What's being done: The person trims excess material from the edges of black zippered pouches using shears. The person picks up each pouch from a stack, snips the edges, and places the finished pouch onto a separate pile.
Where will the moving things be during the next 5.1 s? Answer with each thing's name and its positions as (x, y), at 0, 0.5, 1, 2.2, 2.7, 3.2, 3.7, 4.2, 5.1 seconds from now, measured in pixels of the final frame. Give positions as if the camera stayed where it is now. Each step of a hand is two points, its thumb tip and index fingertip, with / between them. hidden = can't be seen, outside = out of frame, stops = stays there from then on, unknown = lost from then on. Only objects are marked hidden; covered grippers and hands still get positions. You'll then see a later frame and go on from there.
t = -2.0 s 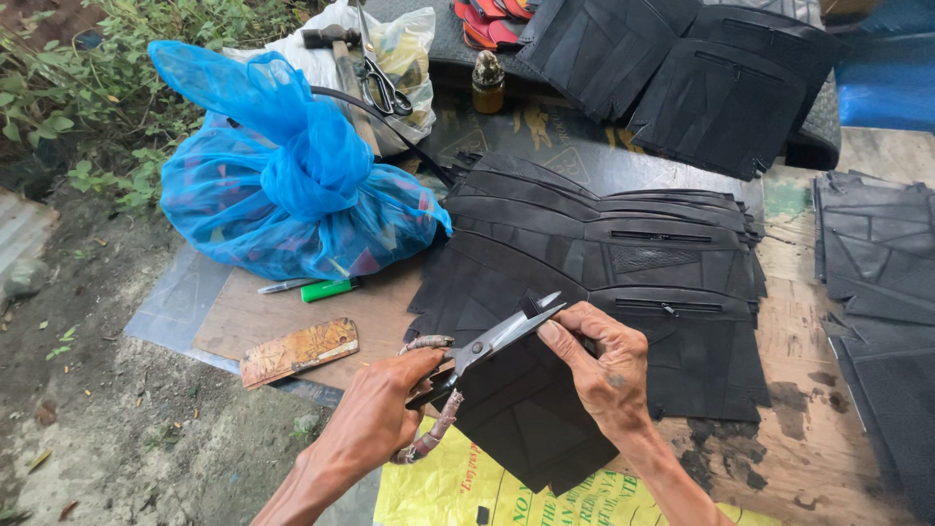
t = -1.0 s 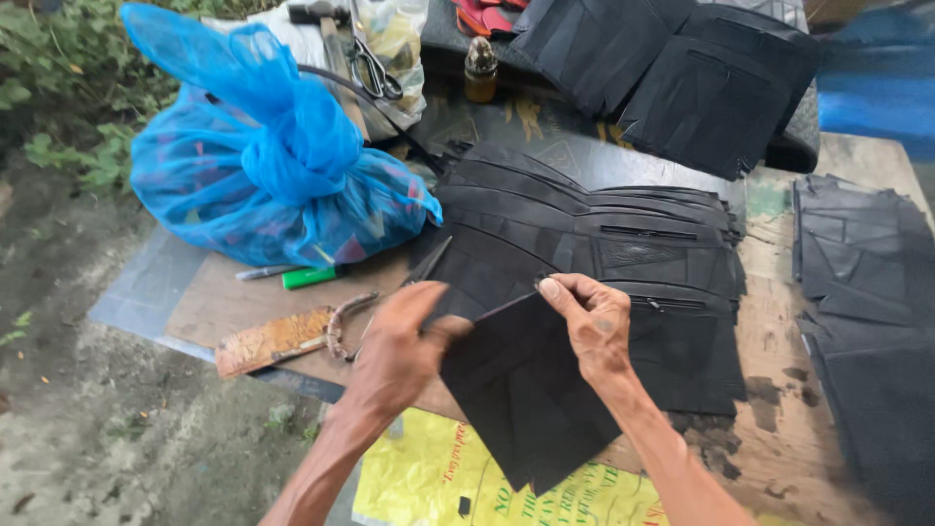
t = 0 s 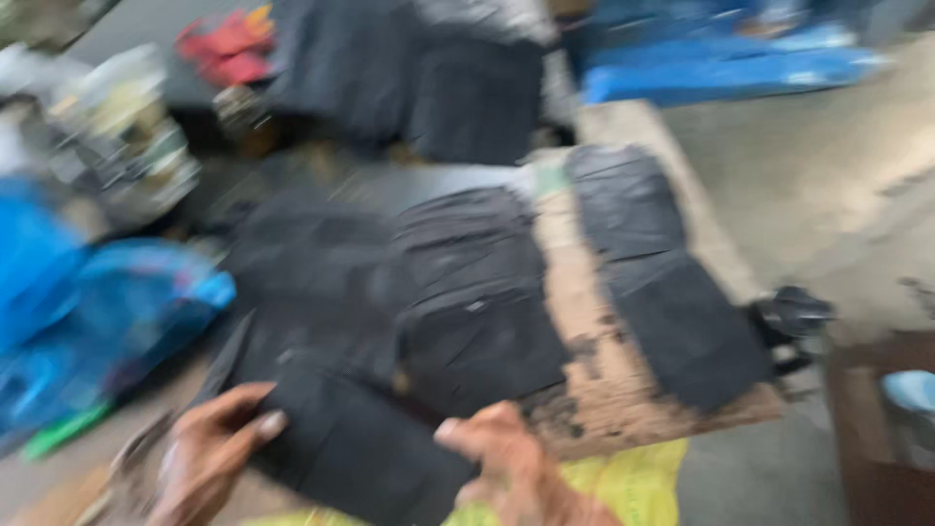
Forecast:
black zippered pouch: (358, 446) (559, 324) (606, 202) (618, 210) stops
black zippered pouch: (402, 348) (402, 348) (402, 348) (402, 348) (374, 362) (373, 382) (396, 492) (320, 511) outside
left hand: (277, 421)/(281, 400) (420, 261)/(402, 191) (403, 393)/(403, 354) (191, 402)/(157, 391) (279, 374)/(208, 344) (241, 379)/(223, 367) (364, 432)/(380, 418) (272, 464)/(288, 450) (275, 463)/(288, 449)
right hand: (475, 483)/(451, 431) (642, 386)/(627, 299) (654, 238)/(659, 226) (420, 341)/(417, 306) (407, 344)/(408, 304) (423, 344)/(426, 330) (417, 387)/(402, 397) (418, 445)/(409, 399) (435, 464)/(417, 418)

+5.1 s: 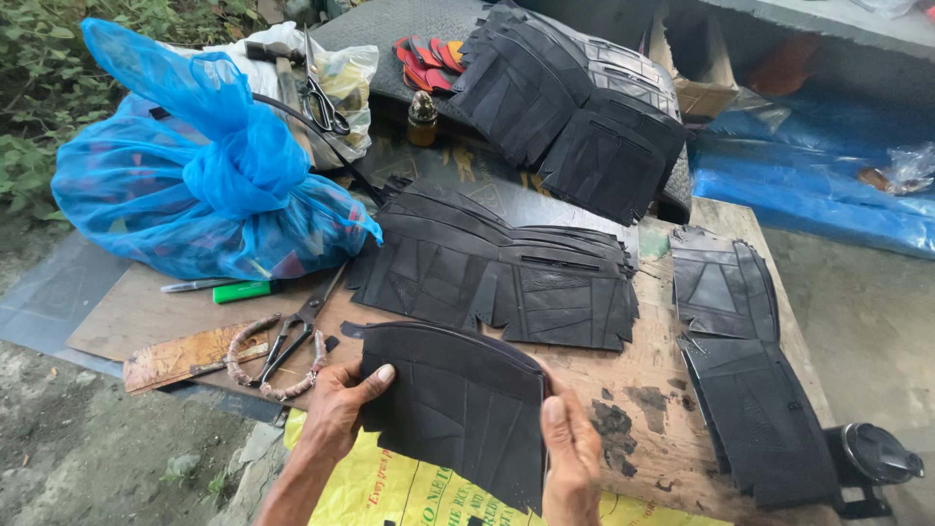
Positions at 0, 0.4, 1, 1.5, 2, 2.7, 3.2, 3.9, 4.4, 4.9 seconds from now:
black zippered pouch: (456, 409) (451, 407) (456, 401) (451, 387) (454, 399) (450, 403) (447, 408) (465, 390) (462, 383) (458, 391)
left hand: (389, 373)/(396, 370) (387, 369)/(391, 360) (383, 377)/(384, 367) (382, 370)/(383, 344) (393, 345)/(385, 339) (412, 336)/(388, 317) (416, 334)/(396, 294) (467, 325)/(445, 292) (470, 329)/(445, 297) (293, 359)/(278, 326)
right hand: (544, 400)/(533, 364) (527, 408)/(531, 382) (543, 402)/(540, 401) (541, 403)/(537, 399) (533, 441)/(532, 426) (543, 451)/(543, 445) (539, 459)/(539, 451) (503, 336)/(506, 310) (482, 303)/(480, 299) (479, 309)/(480, 304)

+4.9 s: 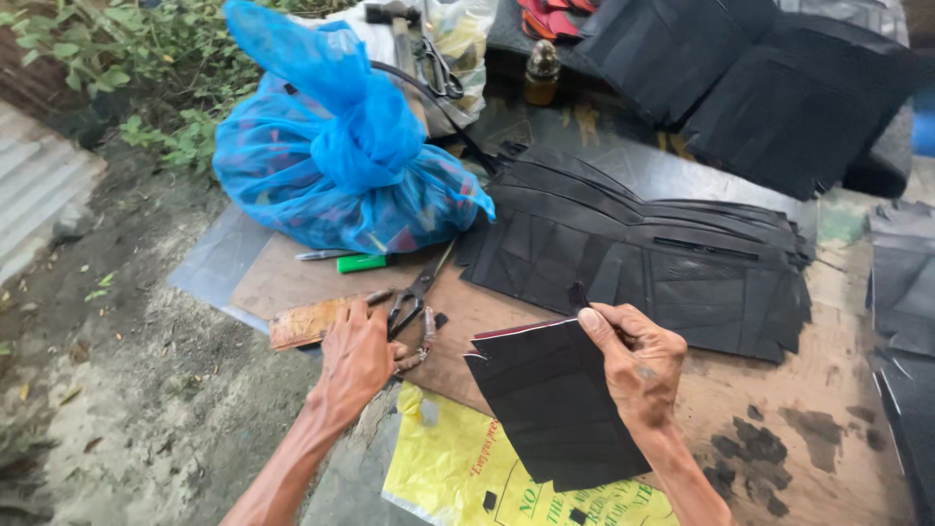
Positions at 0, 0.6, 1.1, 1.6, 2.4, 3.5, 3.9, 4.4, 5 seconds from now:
shears with wrapped handles: (415, 294) (393, 342) (473, 360) (478, 361) (412, 317) (417, 301) stops
black zippered pouch: (555, 402) (579, 403) (581, 403) (579, 404) (559, 420) (636, 388) outside (918, 267) outside
left hand: (393, 341)/(381, 308) (407, 390)/(413, 346) (430, 403)/(466, 339) (433, 400)/(462, 347) (413, 336)/(405, 312) (573, 351)/(577, 334) (762, 242)/(747, 193) (595, 369)/(598, 348) (518, 284)/(519, 271)
right hand: (585, 312)/(586, 305) (583, 338)/(579, 327) (575, 348)/(571, 337) (570, 346)/(565, 333) (561, 321)/(559, 316) (703, 493)/(743, 437) outside outside (686, 396)/(686, 363)

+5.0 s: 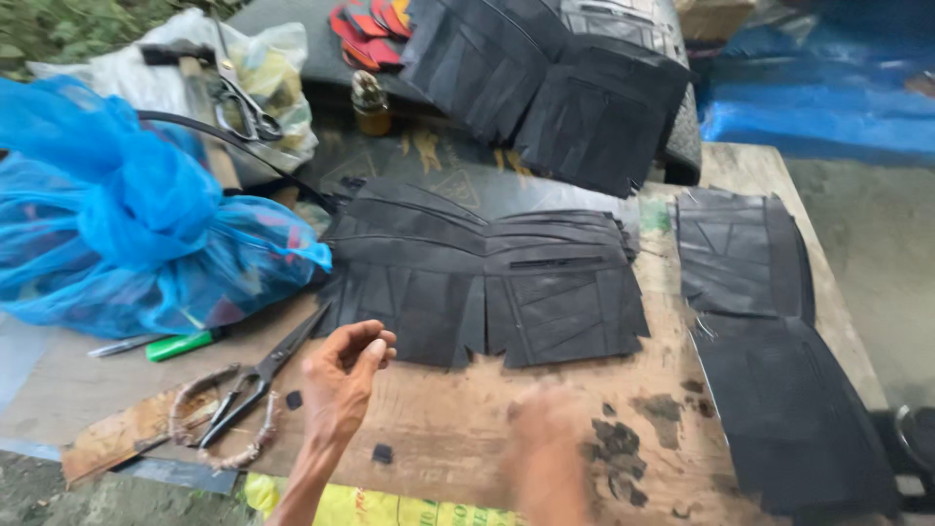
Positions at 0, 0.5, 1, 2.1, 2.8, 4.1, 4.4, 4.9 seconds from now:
black zippered pouch: (484, 307) (484, 307) (492, 323) (509, 319) (533, 451) outside outside (436, 502)
left hand: (380, 345)/(381, 329) (387, 328)/(343, 285) (360, 322)/(327, 271) (402, 339)/(370, 298) (446, 396)/(458, 389) (334, 480)/(345, 461) (335, 488)/(345, 468) (315, 495)/(300, 474)
right hand: (564, 420)/(559, 387) (561, 365)/(575, 329) (543, 348)/(544, 302) (534, 322)/(525, 265) (613, 348)/(606, 372) (493, 518)/(502, 481) (499, 512)/(506, 487) (576, 480)/(571, 460)

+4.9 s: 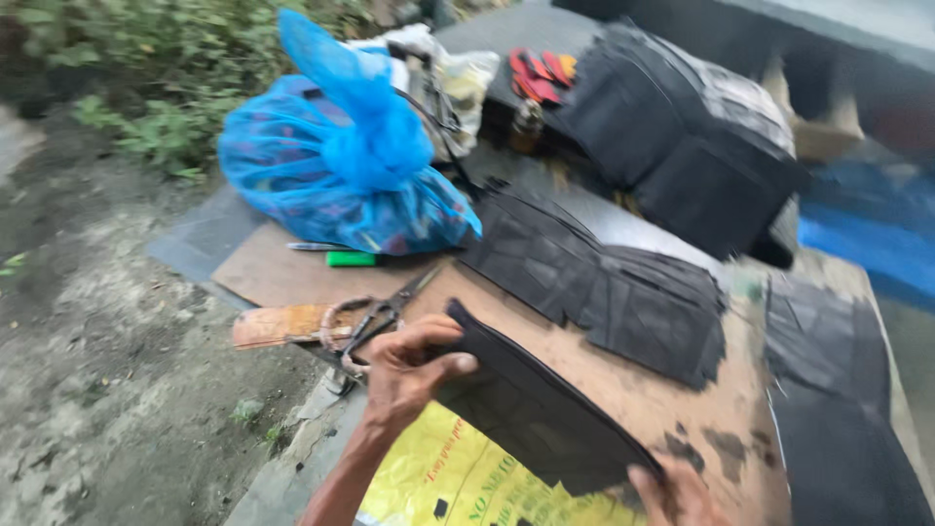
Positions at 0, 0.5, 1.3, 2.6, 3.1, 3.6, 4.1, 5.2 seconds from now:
black zippered pouch: (544, 409) (563, 417) (539, 414) (542, 348) (541, 362) (548, 369) (551, 365) (558, 357)
left hand: (467, 362)/(459, 344) (492, 375)/(477, 360) (501, 341)/(470, 312) (462, 295)/(439, 289) (462, 303)/(443, 297) (473, 312)/(449, 304) (514, 338)/(478, 324) (370, 341)/(361, 331)
right hand: (636, 461)/(633, 446) (660, 477)/(659, 453) (631, 458)/(633, 451) (638, 378)/(634, 357) (635, 352)/(637, 389) (644, 370)/(642, 397) (575, 339)/(577, 311) (565, 291)/(568, 285)

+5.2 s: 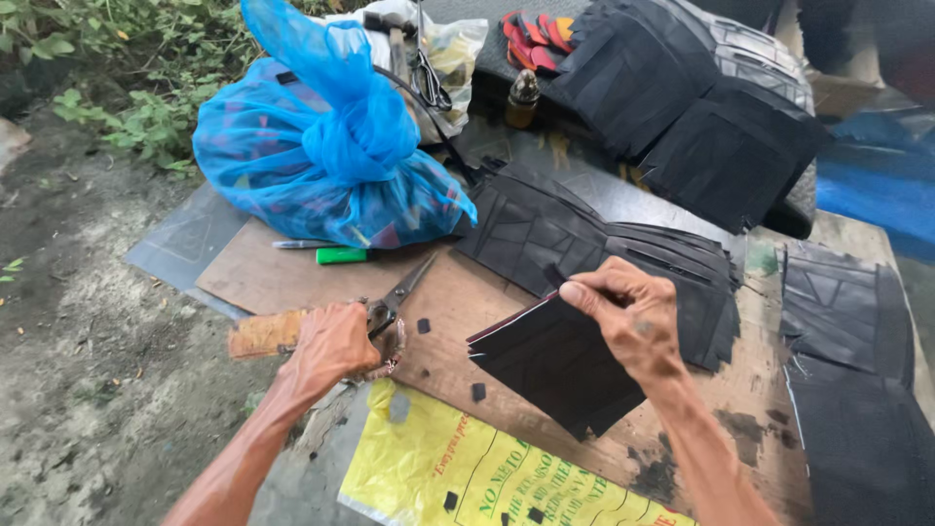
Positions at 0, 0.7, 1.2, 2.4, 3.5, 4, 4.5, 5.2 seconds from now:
shears with wrapped handles: (384, 310) (489, 345) (498, 346) (429, 310) (380, 315) stops
black zippered pouch: (558, 362) (580, 367) (586, 366) (569, 369) (635, 434) (775, 407) (774, 304) (812, 296)
left hand: (363, 342)/(355, 332) (446, 391)/(456, 323) (462, 386)/(470, 331) (427, 341)/(421, 328) (574, 390)/(579, 364) (665, 376)/(663, 367) (688, 266)/(687, 238) (494, 243)/(474, 203)
right hand: (564, 291)/(568, 282) (569, 336)/(568, 321) (571, 335)/(572, 321) (558, 316)/(561, 303) (729, 431)/(728, 420) (931, 431)/(891, 436) (834, 367)/(839, 373) (623, 296)/(638, 267)

